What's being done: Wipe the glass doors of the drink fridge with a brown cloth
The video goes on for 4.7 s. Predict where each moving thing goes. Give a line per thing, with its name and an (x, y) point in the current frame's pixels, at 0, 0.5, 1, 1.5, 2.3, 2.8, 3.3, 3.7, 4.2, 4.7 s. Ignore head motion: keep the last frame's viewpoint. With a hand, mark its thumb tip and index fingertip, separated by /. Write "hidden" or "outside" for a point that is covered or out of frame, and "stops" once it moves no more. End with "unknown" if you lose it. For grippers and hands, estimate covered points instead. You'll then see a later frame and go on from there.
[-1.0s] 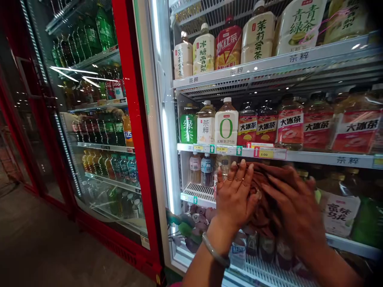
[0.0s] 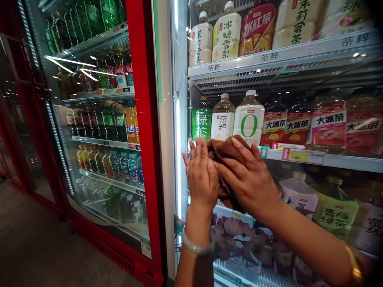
brown cloth: (226, 166) (238, 150) (249, 164) (255, 165) (225, 156) (232, 161) (248, 163) (249, 166) (283, 168) (310, 175)
left hand: (210, 162)/(205, 137) (240, 204)/(251, 160) (258, 180)/(238, 144) (257, 169)/(257, 154) (225, 172)/(208, 138) (236, 174)/(215, 137) (252, 177)/(230, 137) (254, 175)/(226, 138) (307, 193)/(269, 142) (324, 193)/(289, 146)
right hand: (225, 174)/(215, 162) (240, 165)/(235, 139) (250, 160)/(238, 154) (262, 200)/(249, 191) (228, 167)/(219, 159) (237, 172)/(227, 166) (260, 174)/(249, 163) (250, 176)/(242, 170) (284, 184)/(274, 175) (321, 188)/(306, 178)

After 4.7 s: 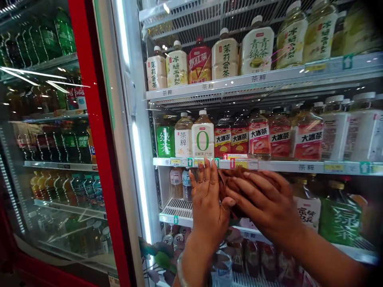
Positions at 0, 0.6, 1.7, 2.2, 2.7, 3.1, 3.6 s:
brown cloth: (232, 187) (289, 186) outside outside outside outside outside
left hand: (234, 204)/(214, 165) (281, 195)/(258, 158) outside/(370, 137) outside outside outside outside
right hand: (239, 198)/(229, 191) (302, 194)/(288, 187) (379, 177)/outside outside outside outside outside

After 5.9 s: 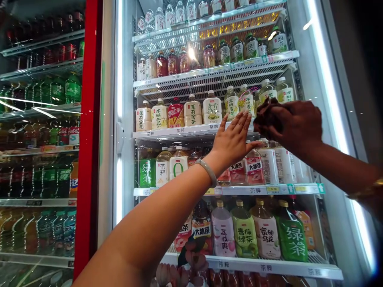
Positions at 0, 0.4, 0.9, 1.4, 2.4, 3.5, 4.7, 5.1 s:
brown cloth: (268, 118) (257, 139) (235, 145) (219, 141) (190, 135) (153, 117) (150, 116) (169, 105)
left hand: (260, 141)/(251, 117) (247, 149)/(238, 122) (231, 149)/(221, 124) (212, 149)/(202, 124) (180, 152)/(174, 127) (153, 140)/(146, 124) (150, 116)/(144, 105) (170, 105)/(162, 96)
right hand: (265, 125)/(268, 114) (257, 143)/(255, 134) (235, 147)/(234, 139) (218, 143)/(216, 135) (187, 133)/(187, 127) (151, 120)/(152, 116) (150, 115)/(150, 112) (169, 104)/(168, 100)

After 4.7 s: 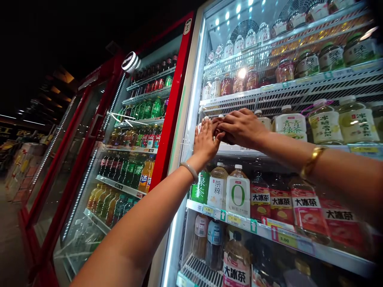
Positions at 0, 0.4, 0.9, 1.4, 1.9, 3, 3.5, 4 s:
brown cloth: (221, 128) (245, 118) (265, 118) (295, 114) (356, 105) outside outside outside
left hand: (224, 128)/(215, 118) (249, 117)/(234, 109) (267, 116)/(253, 105) (283, 115)/(278, 97) (329, 116)/(315, 94) outside outside outside
right hand: (224, 127)/(221, 125) (247, 117)/(243, 113) (268, 120)/(262, 115) (302, 115)/(291, 109) (352, 108)/(345, 100) outside outside outside

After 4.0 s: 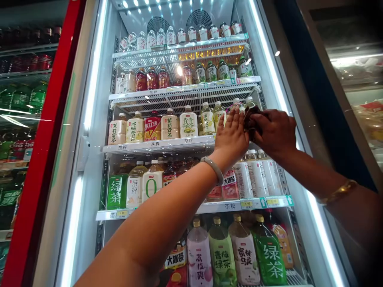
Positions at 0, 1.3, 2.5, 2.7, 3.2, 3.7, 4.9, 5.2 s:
brown cloth: (254, 122) (295, 149) (269, 173) (276, 195) (264, 203) (238, 223) (224, 246) (198, 251)
left hand: (247, 131)/(242, 113) (255, 164)/(255, 143) (261, 194)/(255, 169) (259, 199)/(256, 175) (251, 212)/(246, 186) (223, 234)/(222, 205) (206, 275)/(205, 242) outside/(205, 240)
right hand: (253, 128)/(254, 117) (291, 155)/(294, 143) (272, 188)/(270, 173) (272, 204)/(275, 192) (267, 218)/(264, 201) (240, 245)/(238, 235) (219, 265)/(215, 246) outside/(205, 245)

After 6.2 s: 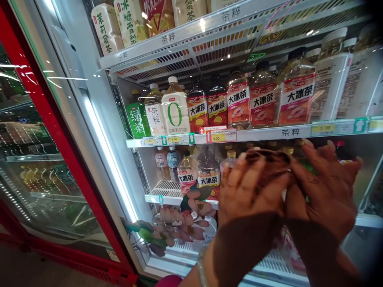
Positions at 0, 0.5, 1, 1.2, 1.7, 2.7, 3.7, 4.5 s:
brown cloth: (268, 171) (254, 180) (256, 186) (231, 172) (235, 171) hidden hidden (361, 201)
left hand: (268, 200)/(278, 173) (259, 197)/(261, 176) (260, 202)/(265, 173) (245, 191)/(243, 158) (252, 192)/(252, 155) unknown
right hand: (289, 176)/(292, 158) (290, 176)/(288, 160) (292, 177)/(282, 159) (283, 175)/(283, 155) (290, 174)/(295, 154) (313, 176)/(308, 157) (360, 176)/(348, 152) outside

